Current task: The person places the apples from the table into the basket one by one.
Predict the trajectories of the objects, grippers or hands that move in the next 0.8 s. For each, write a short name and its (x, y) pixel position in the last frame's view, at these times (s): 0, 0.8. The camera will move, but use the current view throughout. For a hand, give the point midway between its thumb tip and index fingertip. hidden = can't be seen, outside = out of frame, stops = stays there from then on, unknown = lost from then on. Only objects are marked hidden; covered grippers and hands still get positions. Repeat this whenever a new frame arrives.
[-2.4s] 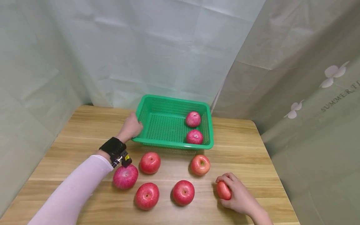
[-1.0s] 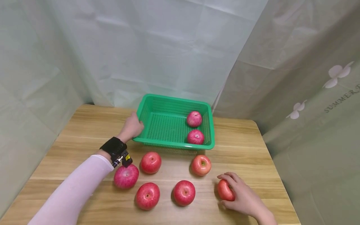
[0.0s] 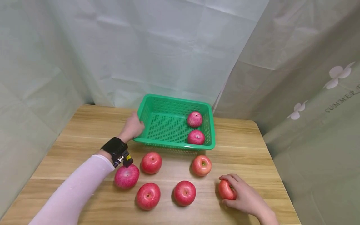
red-orange apple: (228, 189) (237, 148)
right hand: (215, 191) (224, 148)

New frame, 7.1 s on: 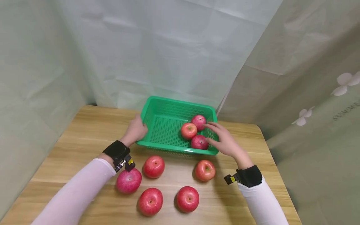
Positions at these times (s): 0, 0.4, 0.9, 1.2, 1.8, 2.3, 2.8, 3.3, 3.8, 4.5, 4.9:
right hand: (199, 132) (216, 149) (211, 165) (203, 170) (198, 171) (192, 173) stops

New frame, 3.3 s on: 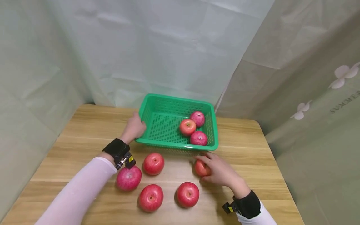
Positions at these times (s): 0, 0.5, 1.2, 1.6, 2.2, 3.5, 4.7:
red-orange apple: (204, 167) (204, 167) (204, 167) (206, 168) (210, 168) (205, 155) (203, 130)
right hand: (192, 169) (192, 169) (191, 170) (193, 170) (198, 171) (192, 158) (191, 132)

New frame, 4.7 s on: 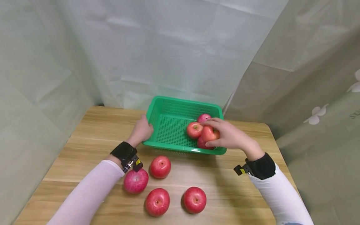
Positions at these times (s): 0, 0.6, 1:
red-orange apple: (210, 134) (205, 127) (203, 123)
right hand: (198, 135) (192, 128) (191, 124)

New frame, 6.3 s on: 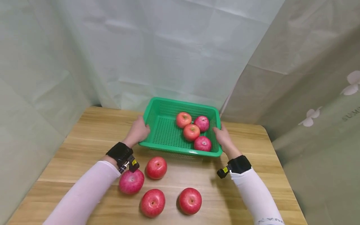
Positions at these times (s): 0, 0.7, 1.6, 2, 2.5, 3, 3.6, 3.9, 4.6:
red apple: (190, 201) (190, 201) (190, 201) (190, 201) (190, 200) (191, 201) (189, 201) (189, 200) (190, 189)
left hand: (138, 121) (138, 121) (154, 119) (185, 167) (196, 212) (191, 213) (188, 210) (188, 208) (191, 196)

